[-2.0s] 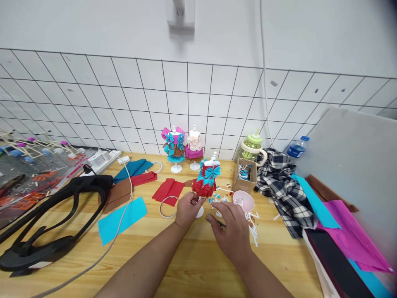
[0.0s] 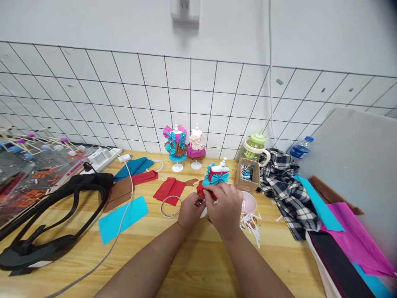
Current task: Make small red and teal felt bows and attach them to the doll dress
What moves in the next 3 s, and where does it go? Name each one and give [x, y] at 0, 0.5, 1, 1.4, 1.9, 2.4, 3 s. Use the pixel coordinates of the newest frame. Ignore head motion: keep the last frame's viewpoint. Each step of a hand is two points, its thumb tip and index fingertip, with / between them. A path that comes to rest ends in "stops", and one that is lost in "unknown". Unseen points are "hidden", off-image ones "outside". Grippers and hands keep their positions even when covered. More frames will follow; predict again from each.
mini mannequin in red and teal dress: [214, 182] [215, 181] [211, 181] [204, 184] [199, 176] [200, 173] [194, 171]
left hand: [205, 200]/[202, 204] [206, 201]/[203, 204] [203, 199]/[202, 203] [202, 198]/[202, 198] [200, 195]/[197, 198] [201, 195]/[198, 196] [200, 194]/[198, 194]
right hand: [206, 190]/[206, 190] [205, 189]/[205, 187] [205, 200]/[202, 187] [213, 223]/[206, 217] [214, 218]/[215, 222] [217, 220]/[217, 222] [216, 221]/[216, 222]

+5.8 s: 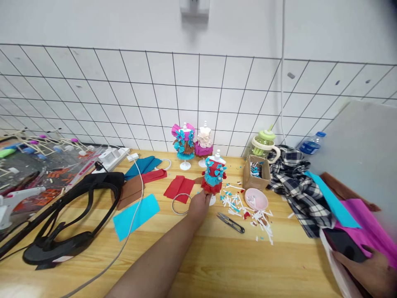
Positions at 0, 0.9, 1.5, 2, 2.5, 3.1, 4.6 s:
black thread snips: [231, 223] [231, 223] [231, 223] [231, 223] [227, 222] [225, 211] [221, 223]
thin tape ring: [182, 204] [182, 204] [182, 204] [182, 204] [183, 203] [210, 212] [177, 191]
left hand: [209, 193]/[210, 195] [210, 194]/[210, 194] [209, 194]/[211, 194] [215, 190]/[215, 190] [188, 213]/[189, 205] [203, 213]/[205, 214] [181, 200]/[181, 200]

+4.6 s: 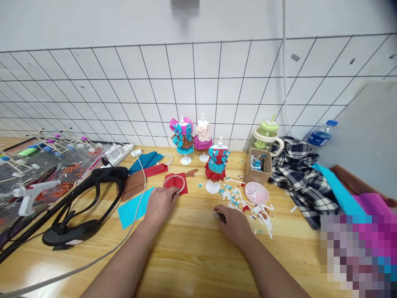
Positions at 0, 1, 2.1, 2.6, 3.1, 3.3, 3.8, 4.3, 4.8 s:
mini mannequin in red and teal dress: [217, 164] [217, 164] [217, 163] [225, 167] [202, 184] [197, 183] [195, 179] [202, 182] [205, 187]
black thread snips: [220, 216] [221, 215] [215, 201] hidden hidden hidden [230, 217] stops
thin tape ring: [174, 184] [182, 194] stops
red felt sheet: [176, 183] [165, 175] [191, 205] [187, 207] [165, 215] stops
left hand: [180, 193]/[180, 192] [169, 184]/[157, 173] [178, 201]/[185, 200] [180, 199]/[185, 191] [201, 205]/[204, 199] [196, 202]/[203, 199] [196, 200]/[200, 197] [199, 201]/[199, 204] [199, 201]/[200, 199]
right hand: [222, 219]/[215, 210] [221, 216]/[216, 209] [214, 200]/[213, 194] [216, 199]/[216, 193] [208, 215]/[201, 211] [209, 212]/[201, 209] [206, 204]/[206, 200] [209, 203]/[211, 198] [212, 202]/[215, 198]

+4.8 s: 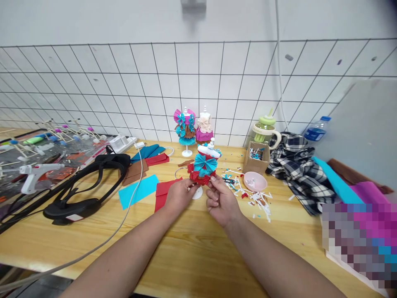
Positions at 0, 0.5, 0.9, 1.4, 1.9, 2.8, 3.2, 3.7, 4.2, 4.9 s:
mini mannequin in red and teal dress: [204, 166] [205, 165] [207, 161] [209, 164] [211, 164] [211, 165] [196, 159] [198, 164] stops
right hand: [211, 178]/[214, 178] [212, 176]/[214, 172] [215, 175]/[219, 172] [217, 173]/[220, 175] [218, 174]/[222, 175] [215, 175]/[222, 177] [220, 174]/[219, 173] [206, 192]/[203, 184] [205, 195]/[203, 189] [202, 196]/[202, 190]

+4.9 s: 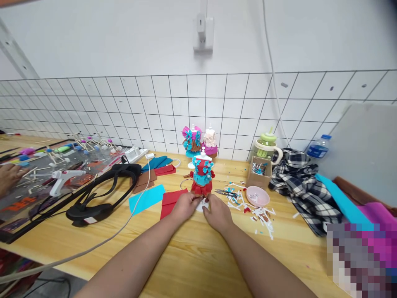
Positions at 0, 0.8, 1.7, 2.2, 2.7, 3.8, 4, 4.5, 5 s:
mini mannequin in red and teal dress: [202, 176] [205, 175] [201, 176] [213, 166] stops
black thread snips: [227, 193] [227, 193] [227, 193] [227, 193] [226, 192] [242, 199] [243, 197] [232, 210] [222, 204]
red felt sheet: [171, 203] [171, 203] [171, 203] [181, 206] [179, 209] [178, 207] [178, 207] [166, 187] [170, 191]
bright teal felt sheet: [147, 199] [147, 199] [147, 199] [147, 199] [147, 199] [154, 195] [165, 188] [175, 199] [202, 213]
left hand: [202, 198]/[205, 201] [204, 201]/[207, 201] [202, 198]/[203, 197] [187, 199]/[183, 193] [191, 199]/[192, 198] [162, 192]/[157, 191] [169, 183]/[165, 182] [184, 194]/[182, 193] [212, 210]/[208, 199]
right hand: [206, 208]/[205, 201] [207, 207]/[205, 201] [199, 216]/[198, 204] [206, 206]/[208, 194] [231, 194]/[230, 192] [244, 201]/[247, 202] [247, 201]/[242, 192] [242, 214]/[231, 206] [213, 208]/[213, 206]

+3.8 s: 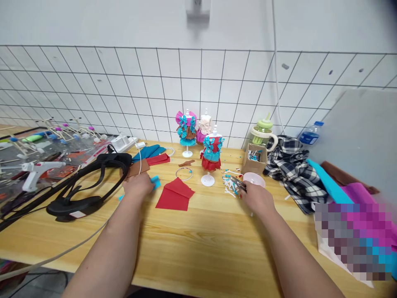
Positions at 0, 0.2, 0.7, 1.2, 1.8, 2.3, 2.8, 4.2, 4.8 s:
black thread snips: [239, 185] [240, 183] [230, 195] [221, 191] [223, 189] [230, 184] [234, 182] hidden hidden
red felt sheet: [174, 195] [174, 195] [161, 176] [166, 180] stops
bright teal felt sheet: [148, 185] [160, 177] [172, 188] [202, 200] [207, 201] [217, 203] [211, 189] [211, 193] [212, 193]
left hand: [156, 181]/[150, 180] [164, 172]/[159, 172] [180, 182]/[178, 182] [211, 197]/[206, 186] [213, 201]/[213, 204] [207, 190]/[215, 195] [204, 188]/[206, 191] [199, 189]/[201, 186] [200, 186]/[201, 187]
right hand: [241, 187]/[243, 188] [244, 187]/[239, 178] [239, 199]/[228, 192] [212, 195]/[211, 193] [216, 191]/[212, 191] [220, 189]/[225, 192] [228, 185]/[230, 186] [223, 194]/[221, 187] [226, 191]/[222, 189]

